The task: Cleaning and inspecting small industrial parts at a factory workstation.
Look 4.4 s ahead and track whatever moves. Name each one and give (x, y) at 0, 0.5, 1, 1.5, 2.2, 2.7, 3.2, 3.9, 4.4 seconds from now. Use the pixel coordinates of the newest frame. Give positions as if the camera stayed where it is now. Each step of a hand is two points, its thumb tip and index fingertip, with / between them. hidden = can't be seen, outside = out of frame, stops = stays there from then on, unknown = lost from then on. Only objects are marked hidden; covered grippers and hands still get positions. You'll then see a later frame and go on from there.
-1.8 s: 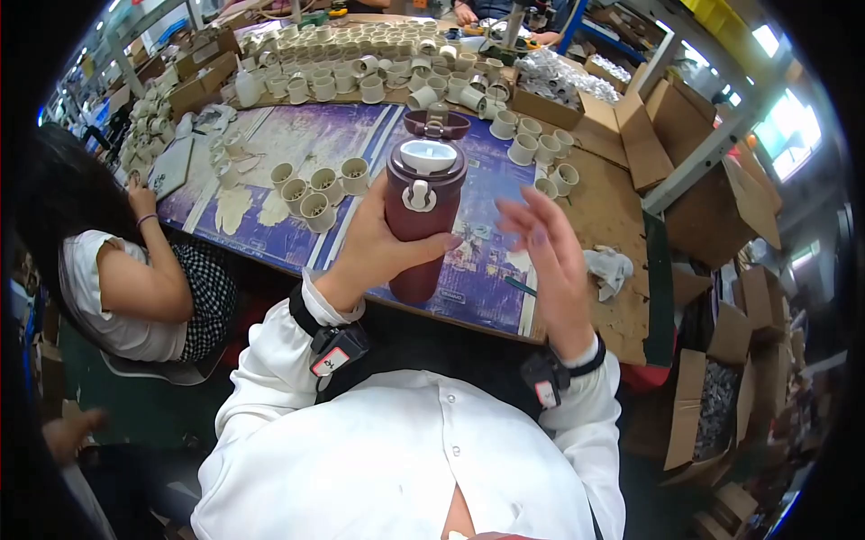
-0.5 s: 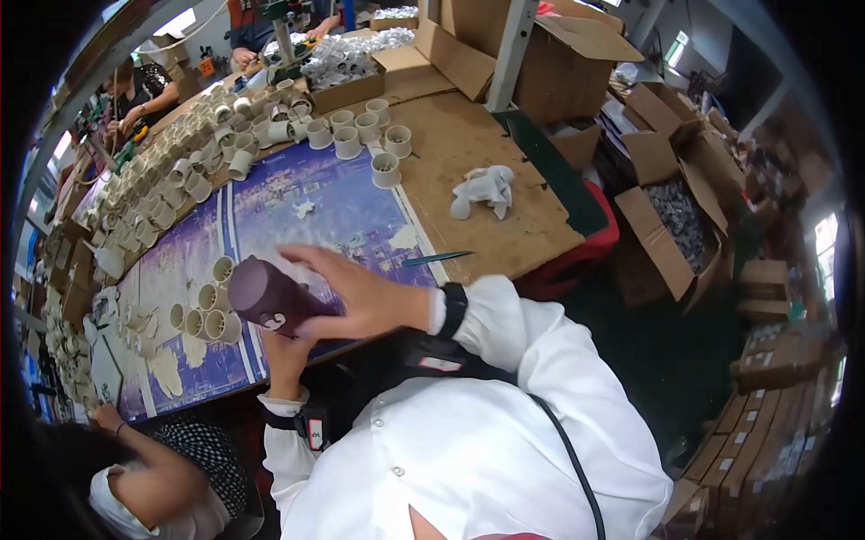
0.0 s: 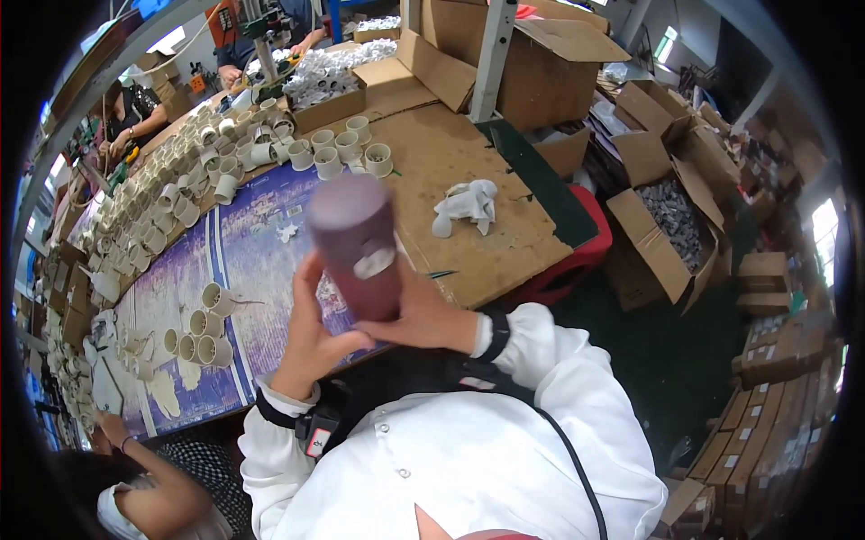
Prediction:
maroon flip-top thermos: (359, 250) (536, 95) (518, 94) (511, 95) (504, 94) stops
cream cylindrical housing with wires: (226, 189) (226, 189) (226, 189) (226, 189) (226, 189) (226, 189) (226, 189) (254, 185) (257, 189)
left hand: (366, 316)/(325, 255) (287, 353)/(271, 331) (296, 361)/(279, 339) (296, 358)/(281, 338) (281, 341)/(274, 328) (307, 331)/(295, 305) (276, 191)/(248, 183) (254, 177)/(237, 185) (241, 162)/(232, 146)
right hand: (361, 324)/(369, 242) (507, 123)/(536, 99) (498, 115)/(522, 91) (494, 123)/(511, 101) (511, 214)/(502, 202) (392, 318)/(380, 301) (410, 307)/(402, 294) (415, 314)/(409, 307) (423, 312)/(417, 307)

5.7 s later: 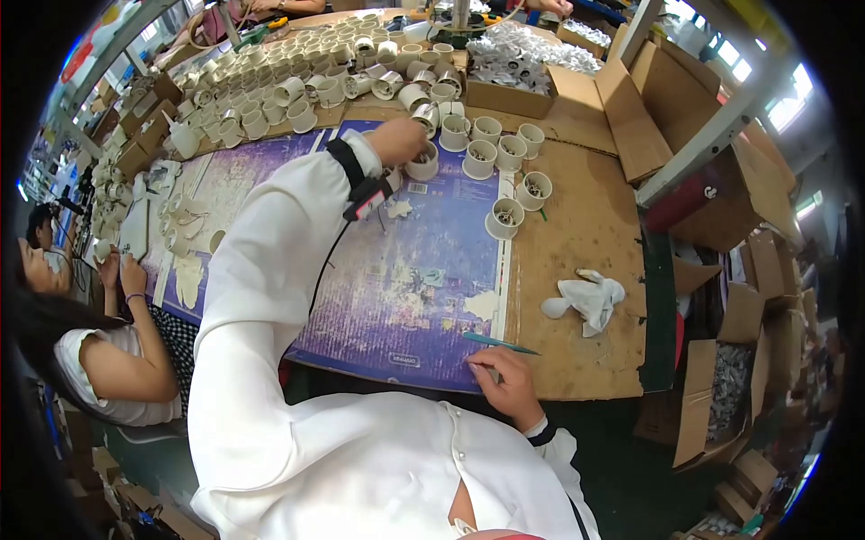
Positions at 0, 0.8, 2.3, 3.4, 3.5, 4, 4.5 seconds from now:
cream cylindrical housing with wires: (422, 162) (420, 281) stops
cream cylindrical housing with wires: hidden hidden (383, 158) (466, 165) (453, 178) (383, 202) (384, 204)
left hand: (413, 149)/(412, 148) (453, 107)/(437, 103) (398, 160)/(393, 148) (469, 173)/(461, 132) (455, 180)/(446, 143) (396, 217)/(389, 208) (464, 205)/(467, 184)

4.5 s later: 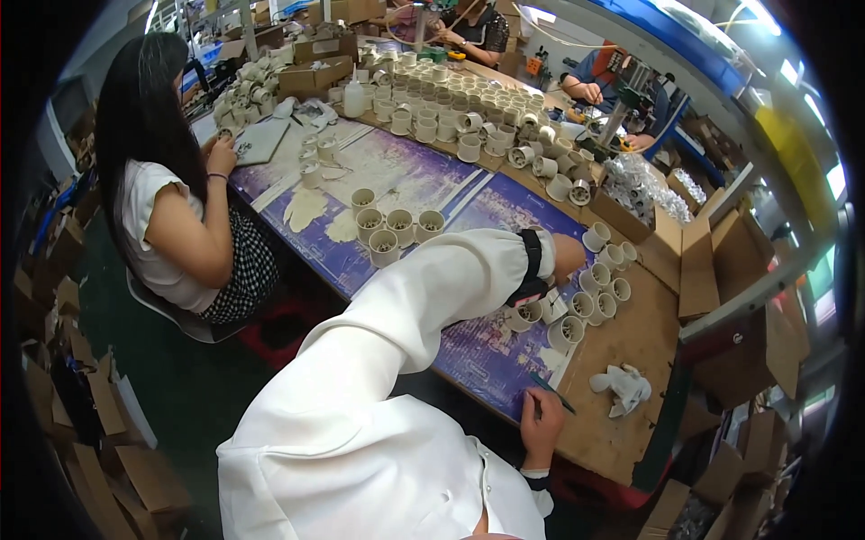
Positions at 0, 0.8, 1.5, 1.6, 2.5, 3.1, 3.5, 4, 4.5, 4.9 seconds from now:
cream cylindrical housing with wires: (553, 306) (553, 306) (555, 305) (554, 309) (488, 304) (516, 315) (512, 313) (515, 317) (511, 311) (508, 308)
left hand: (560, 285)/(568, 270) (552, 243)/(551, 231) (489, 294)/(497, 270) (474, 296)/(481, 274) (485, 279)/(507, 283) (499, 312)/(513, 283) (501, 320)/(506, 278) (495, 329)/(509, 279) (491, 324)/(500, 275) (486, 324)/(496, 276)
right hand: (529, 397)/(530, 393) (526, 397)/(528, 394) (562, 310)/(565, 292) (563, 305)/(565, 290) (539, 309)/(545, 290) (498, 319)/(534, 298) (491, 335)/(535, 303) (538, 313)/(535, 302) (541, 310)/(540, 299) (519, 317)/(519, 302)

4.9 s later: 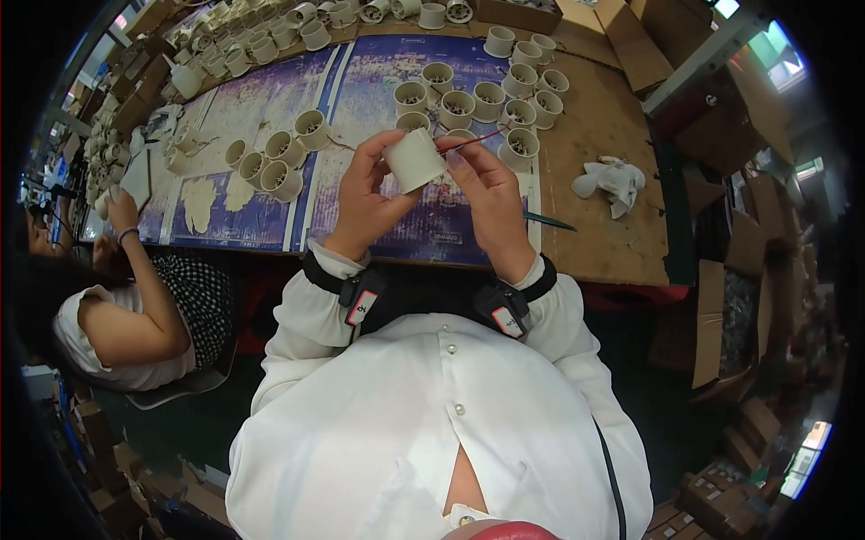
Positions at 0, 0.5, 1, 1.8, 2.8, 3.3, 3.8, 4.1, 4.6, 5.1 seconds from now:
cream cylindrical housing with wires: (415, 159) (426, 171) (416, 185) (427, 191) (425, 197) (420, 196) (413, 197) (410, 196) (426, 207) (422, 204)
left hand: (421, 188)/(398, 132) (389, 160)/(434, 152) (401, 166)/(425, 157) (418, 178)/(431, 160) (415, 179)/(430, 174) (407, 167)/(429, 174) (399, 163)/(425, 175) (396, 165)/(426, 177) (425, 191)/(419, 183) (432, 224)/(426, 176)
right hand: (450, 160)/(439, 144) (459, 159)/(452, 149) (457, 183)/(452, 175) (463, 196)/(464, 174) (461, 201)/(461, 196) (455, 204)/(451, 195) (460, 214)/(445, 202) (460, 218)/(443, 205) (461, 235)/(447, 220) (460, 238)/(447, 220)

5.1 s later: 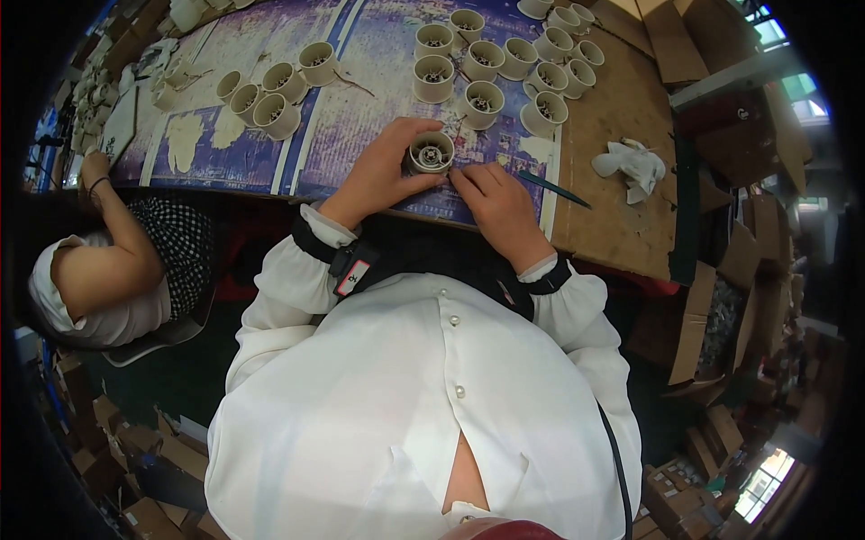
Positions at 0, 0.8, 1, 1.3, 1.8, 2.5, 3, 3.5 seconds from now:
teal tweezers: (553, 188) (540, 179) (534, 177) (500, 134) (480, 114) (420, 113) (413, 114) (413, 115)
cream cylindrical housing with wires: (431, 154) (425, 154) (427, 154) (421, 149) (413, 129) (415, 142) (414, 142) hidden
left hand: (439, 178)/(440, 125) (444, 168)/(433, 125) (443, 169)/(433, 126) (439, 163)/(423, 121) (428, 144)/(408, 105) (430, 157)/(410, 112) (431, 155)/(409, 113) unknown
right hand: (468, 196)/(455, 175) (554, 195)/(547, 178) (557, 194)/(552, 177) (513, 146)/(513, 134) (479, 124)/(479, 115) (437, 129)/(437, 121) (429, 134)/(430, 125) (424, 136)/(426, 128)

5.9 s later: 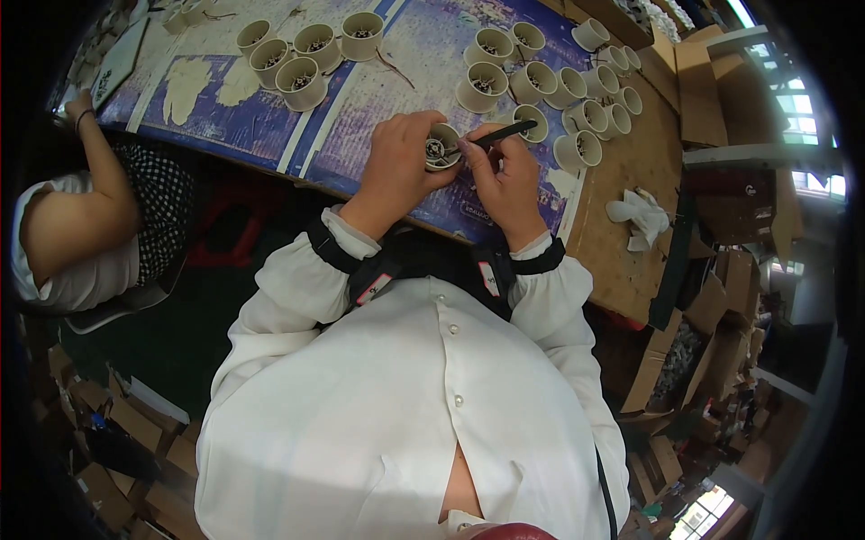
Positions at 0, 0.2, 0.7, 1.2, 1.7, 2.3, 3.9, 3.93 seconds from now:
teal tweezers: (495, 136) (494, 136) (478, 142) (494, 137) (552, 147) (536, 207) hidden hidden
cream cylindrical housing with wires: (441, 147) (440, 147) (439, 147) (442, 148) (439, 142) (389, 123) (437, 105) (439, 103)
left hand: (453, 164)/(443, 121) (453, 164)/(443, 119) (453, 164)/(443, 118) (452, 166)/(446, 120) (452, 160)/(439, 114) (415, 135)/(393, 99) (450, 128)/(427, 86) (450, 127)/(427, 84)
right hand: (463, 146)/(469, 135) (463, 146)/(469, 136) (455, 149)/(461, 139) (462, 148)/(468, 139) (517, 157)/(521, 144) (592, 235)/(598, 230) (562, 164)/(576, 133) (559, 165)/(575, 132)

